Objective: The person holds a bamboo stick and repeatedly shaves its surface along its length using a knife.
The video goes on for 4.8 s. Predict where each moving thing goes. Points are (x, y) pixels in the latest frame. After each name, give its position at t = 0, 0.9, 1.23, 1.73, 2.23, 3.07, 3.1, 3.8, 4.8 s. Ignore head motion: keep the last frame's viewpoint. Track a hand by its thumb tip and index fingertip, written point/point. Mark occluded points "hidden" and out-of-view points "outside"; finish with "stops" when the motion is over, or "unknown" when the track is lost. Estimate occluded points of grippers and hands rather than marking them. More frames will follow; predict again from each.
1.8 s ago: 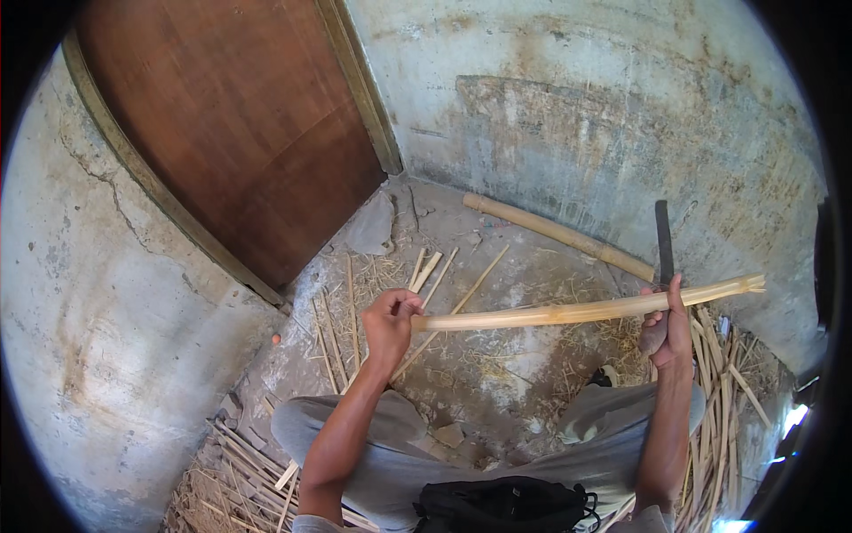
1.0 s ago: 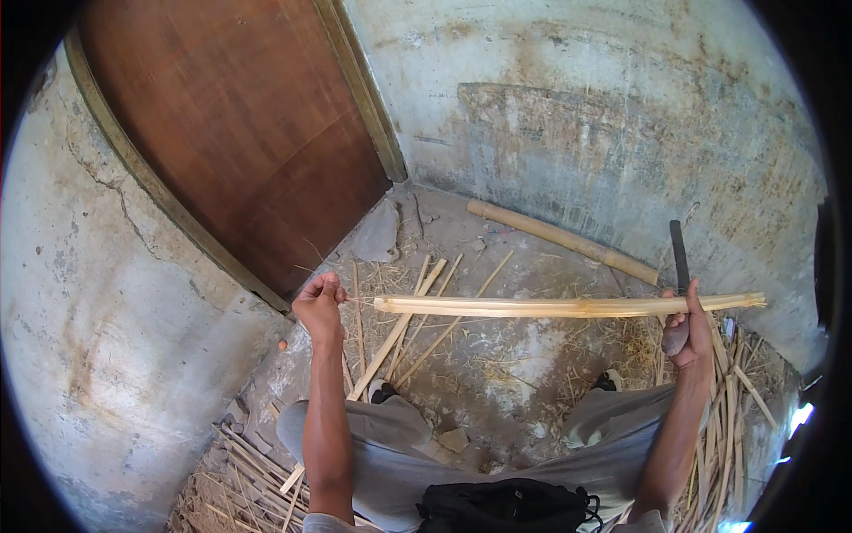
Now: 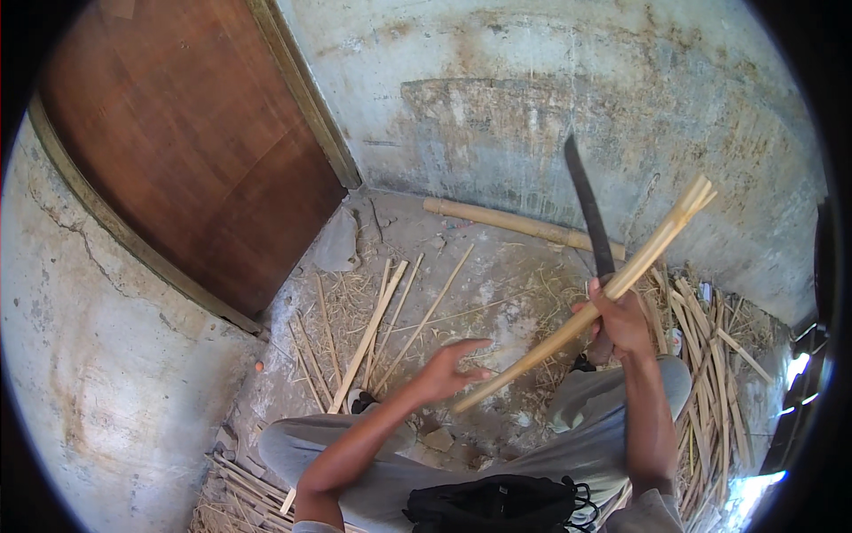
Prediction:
split bamboo stick: (602, 301) (566, 303) (541, 295) (466, 316) (428, 310) (397, 308) (400, 308) (389, 291) (374, 300)
machete knife: (596, 237) (542, 241) (509, 231) (484, 277) (433, 191) (388, 221) (388, 222) (383, 244) (380, 280)
left hand: (489, 376)/(490, 341) (480, 369)/(479, 362) (514, 283)/(501, 212) (459, 236)/(443, 201) (385, 207)/(379, 185) (340, 214)/(333, 200) (342, 214)/(335, 200) (342, 222)/(335, 205) (302, 222)/(295, 208)
right hand: (592, 281)/(593, 293) (541, 306)/(547, 320) (511, 319)/(531, 320) (485, 345)/(507, 331) (501, 269)/(500, 311) (424, 289)/(439, 330) (421, 282)/(433, 324) (398, 299)/(412, 342) (413, 349)/(430, 378)

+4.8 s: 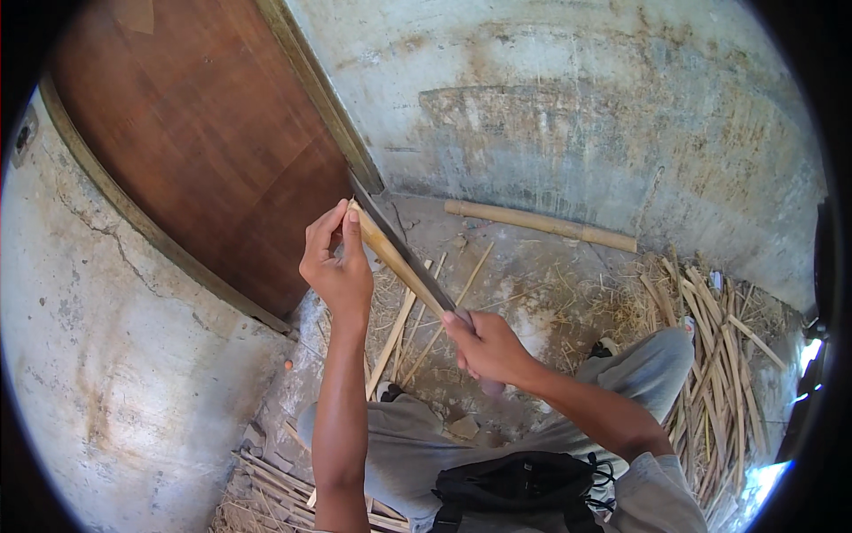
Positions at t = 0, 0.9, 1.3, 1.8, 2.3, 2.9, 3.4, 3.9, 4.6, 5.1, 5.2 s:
split bamboo stick: (413, 280) (407, 286) (405, 283) (397, 295) (392, 310) (449, 288) (456, 294) (454, 275) (444, 279) (452, 275) (451, 277)
machete knife: (415, 266) (482, 347) (422, 304) (484, 353) (486, 251) (470, 244) (473, 249) (486, 218) (507, 232) (444, 180) (429, 187)
left hand: (351, 215)/(344, 204) (326, 225)/(320, 214) (327, 224)/(321, 215) (305, 239)/(299, 232) (294, 254)/(296, 255) (431, 220)/(431, 184) (449, 224)/(442, 187) (392, 196)/(423, 166) (408, 203)/(391, 191) (416, 202)/(406, 184) (413, 203)/(404, 186)
right hand: (445, 325)/(461, 353) (496, 380)/(505, 381) (469, 367)/(479, 369) (498, 386)/(503, 391) (506, 347)/(504, 349) (521, 364)/(528, 366) (528, 365)/(530, 370) (536, 313)/(534, 301) (548, 301)/(546, 281) (502, 248)/(496, 213) (489, 254)/(483, 218)

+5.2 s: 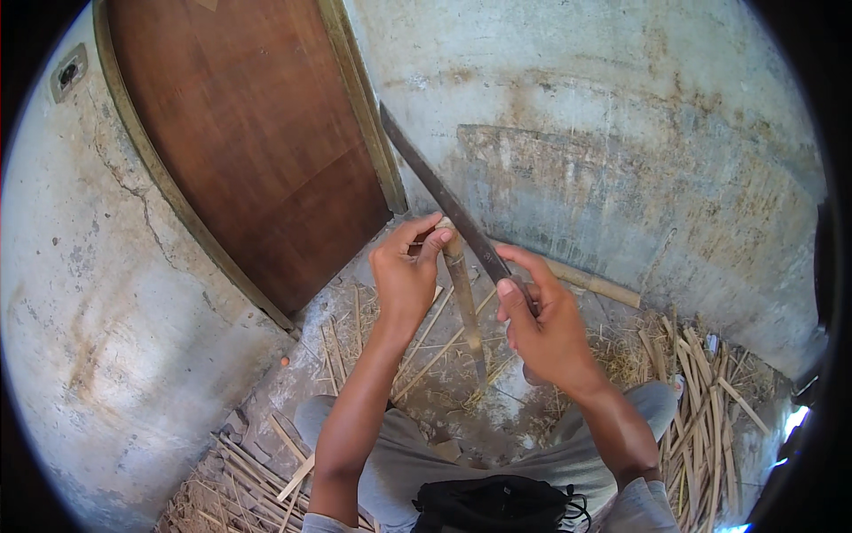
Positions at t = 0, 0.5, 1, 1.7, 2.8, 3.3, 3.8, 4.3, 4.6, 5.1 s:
split bamboo stick: (466, 304) (464, 301) (464, 305) (457, 302) (462, 303) (446, 301) (426, 295) (411, 309) (412, 309) (411, 317)
machete knife: (462, 223) (456, 214) (457, 216) (452, 251) (465, 268) (451, 296) (431, 283) (466, 355) (437, 324) (496, 397)
left hand: (444, 233)/(437, 217) (447, 231)/(439, 217) (441, 235)/(437, 221) (429, 247)/(424, 234) (431, 242)/(425, 229) (404, 241)/(398, 229) (383, 244)/(375, 231) (353, 255)/(346, 246) (353, 256)/(344, 245) (339, 254)/(333, 244)
right hand: (505, 288)/(504, 257) (494, 278)/(496, 242) (492, 274)/(493, 243) (471, 317)/(476, 286) (480, 334)/(488, 309) (470, 367)/(476, 347) (460, 355)/(463, 332) (480, 391)/(483, 377) (463, 380)/(466, 362) (507, 421)/(510, 411)

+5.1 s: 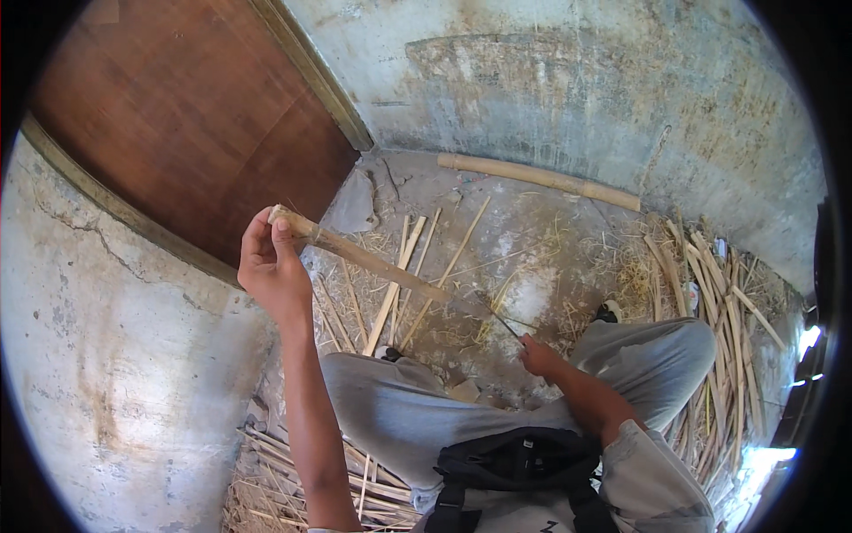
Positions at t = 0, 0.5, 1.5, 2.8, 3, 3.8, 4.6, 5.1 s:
split bamboo stick: (382, 269) (350, 281) (347, 273) (351, 279) (351, 277) (345, 283) stops
machete knife: (506, 326) (506, 325) (460, 313) (363, 286) (338, 275) (432, 318) (390, 316) (433, 321)
left hand: (280, 219)/(273, 208) (204, 230)/(210, 218) (241, 216)/(260, 241) (245, 240)/(263, 267) (249, 238)/(270, 268) (231, 254)/(250, 280) stops
right hand: (521, 352)/(523, 340) (528, 359)/(529, 344) (456, 328)/(470, 324) (417, 342)/(437, 338) (394, 340)/(415, 334) (451, 351)/(461, 351) (438, 355)/(446, 353) (455, 359)/(463, 358)

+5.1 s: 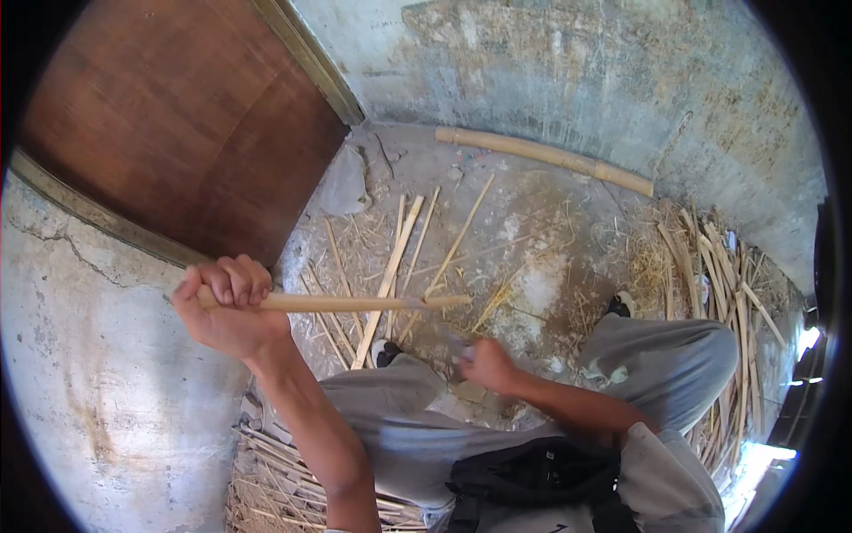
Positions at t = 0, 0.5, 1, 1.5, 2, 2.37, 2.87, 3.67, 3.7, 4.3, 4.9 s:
machete knife: (437, 322) (442, 316) (431, 315) (437, 319) (435, 318) (457, 318) (453, 322) (502, 331) stops
left hand: (187, 271)/(217, 302) (189, 258)/(214, 290) (192, 254)/(216, 289) (186, 250)/(210, 282) (185, 248)/(208, 277) (188, 248)/(210, 276) (194, 254)/(218, 287) (188, 273)/(217, 299) (189, 275)/(218, 300) (195, 263)/(222, 294) (200, 256)/(232, 288)
right hand: (462, 365)/(470, 363) (472, 365)/(477, 359) (466, 358)/(472, 356) (475, 362)/(480, 361) (471, 359)/(477, 355) (489, 358)/(496, 357) (488, 362)/(494, 360) (514, 374)/(521, 371) stops

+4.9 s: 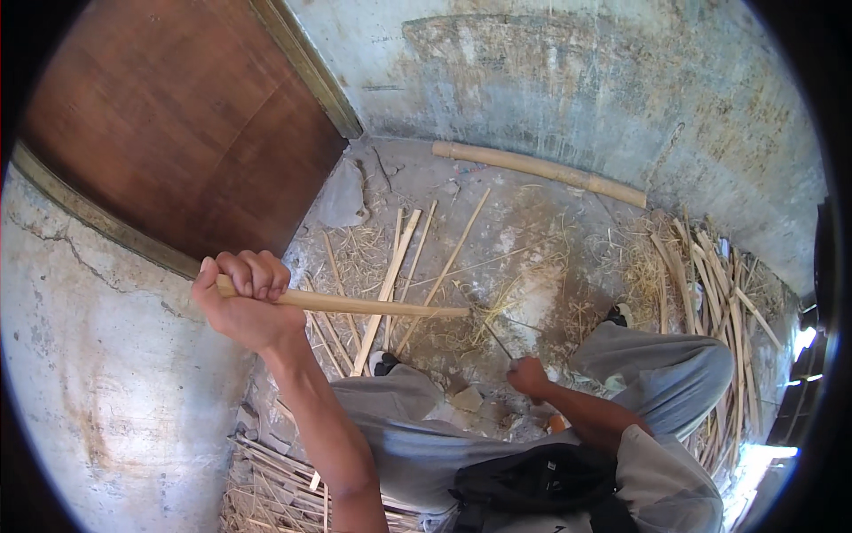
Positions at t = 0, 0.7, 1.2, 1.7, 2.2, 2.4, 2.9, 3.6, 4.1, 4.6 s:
split bamboo stick: (346, 305) (299, 327) (272, 341) (379, 328) (440, 286) (444, 288) (449, 293) (424, 291) (404, 299) (386, 290)
machete knife: (497, 338) (530, 303) (537, 236) (536, 227) (532, 236) (507, 247) (437, 268) (388, 251) (353, 265) (421, 311)
left hand: (202, 262)/(234, 294) (132, 327)/(171, 342) (128, 345)/(178, 339) (227, 229)/(274, 258) (286, 151)/(321, 223) (298, 178)/(335, 239) (309, 189)/(353, 244) (282, 210)/(325, 268) (248, 235)/(291, 283) (224, 234)/(264, 277)
right hand: (513, 375)/(517, 372) (542, 341)/(549, 341) (560, 295)/(569, 305) (545, 290)/(556, 297) (545, 291)/(553, 314) (551, 286)/(545, 337) (473, 313)/(491, 358) (454, 352)/(467, 349) (424, 353)/(432, 341) (455, 364)/(463, 357)

